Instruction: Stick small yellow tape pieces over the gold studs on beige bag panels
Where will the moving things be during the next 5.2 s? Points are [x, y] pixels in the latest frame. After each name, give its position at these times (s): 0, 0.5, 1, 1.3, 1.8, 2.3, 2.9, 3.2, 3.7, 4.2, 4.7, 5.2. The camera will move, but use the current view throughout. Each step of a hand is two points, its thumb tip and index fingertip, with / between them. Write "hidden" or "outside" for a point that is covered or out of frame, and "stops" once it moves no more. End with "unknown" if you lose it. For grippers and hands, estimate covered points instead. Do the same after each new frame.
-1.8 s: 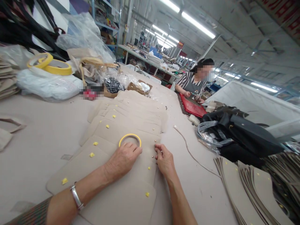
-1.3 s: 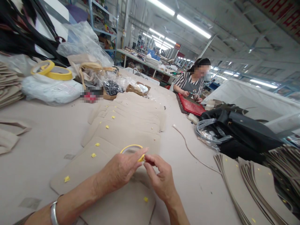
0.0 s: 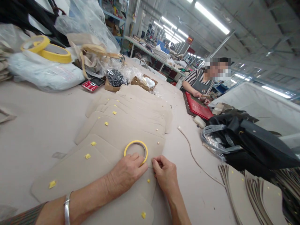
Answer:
thin yellow tape roll: [136, 153] [135, 154] [136, 155] [139, 162] [134, 162] [139, 154] [136, 154] [137, 154] [131, 134] [131, 150] [131, 157] [133, 156]
small yellow tape piece: [153, 160] [154, 160] [148, 175] [148, 175] [148, 175] [148, 175] [148, 175] [148, 175] [148, 175] hidden hidden hidden
small yellow tape piece: hidden hidden hidden hidden [148, 170] [158, 155] [154, 154] [153, 153] [146, 172] stops
beige bag panel: [125, 137] [125, 137] [125, 137] [125, 137] [125, 137] [125, 137] [125, 137] [125, 137] [120, 144] [109, 153] stops
left hand: [142, 169]/[141, 171] [139, 167]/[140, 170] [142, 166]/[152, 162] [146, 175]/[157, 163] [143, 170]/[143, 177] [147, 166]/[145, 173] [145, 168]/[143, 170] [144, 167]/[143, 171] [136, 145]/[138, 146] [136, 163]/[146, 158] [139, 173]/[144, 169] [141, 169]/[140, 176]
right hand: [154, 160]/[152, 164] [156, 161]/[153, 163] [153, 171]/[150, 174] [155, 175]/[149, 172] [154, 175]/[148, 175] [160, 155]/[157, 157] [156, 154]/[157, 154] [156, 154]/[153, 157] [160, 150]/[153, 146] [159, 155]/[155, 149] [148, 173]/[141, 174] [150, 162]/[148, 164]

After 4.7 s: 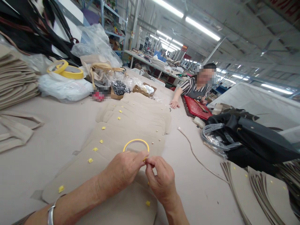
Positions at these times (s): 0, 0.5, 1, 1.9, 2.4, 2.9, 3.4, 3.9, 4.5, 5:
small yellow tape piece: hidden [150, 156] [150, 158] [149, 160] [146, 162] hidden hidden hidden hidden hidden
small yellow tape piece: hidden hidden hidden hidden hidden hidden [149, 159] [153, 149] [151, 148] [149, 149]
left hand: [143, 163]/[147, 161] [145, 160]/[145, 167] [139, 160]/[141, 164] [139, 160]/[140, 164] [139, 156]/[142, 160] [145, 164]/[152, 152] [145, 158]/[143, 165] [142, 161]/[142, 163] [141, 162]/[141, 164] [139, 157]/[141, 160]
right hand: [151, 164]/[145, 164] [153, 155]/[151, 158] [152, 157]/[151, 160] [153, 163]/[151, 164] [149, 161]/[148, 166] [151, 163]/[146, 162] [152, 161]/[148, 163] [154, 149]/[153, 152] [154, 151]/[153, 151] [151, 150]/[149, 154]

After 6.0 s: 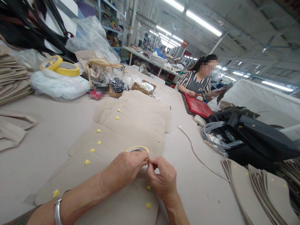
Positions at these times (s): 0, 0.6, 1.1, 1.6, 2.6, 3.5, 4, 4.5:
thin yellow tape roll: [137, 154] [135, 142] [134, 145] [134, 144] [138, 147] [141, 144] [138, 144] [137, 144]
small yellow tape piece: [148, 161] [158, 152] [152, 155] [152, 155] hidden hidden [149, 165] [149, 165]
left hand: [144, 161]/[145, 165] [143, 150]/[143, 153] [139, 155]/[141, 158] [139, 154]/[140, 157] [146, 156]/[152, 145] [148, 153]/[147, 158] [144, 155]/[144, 158] [142, 154]/[143, 157]
right hand: [153, 163]/[147, 165] [158, 151]/[157, 155] [154, 155]/[153, 160] [154, 156]/[155, 156] [154, 158]/[151, 153] [161, 150]/[160, 153] [156, 149]/[155, 152] [157, 151]/[155, 153]

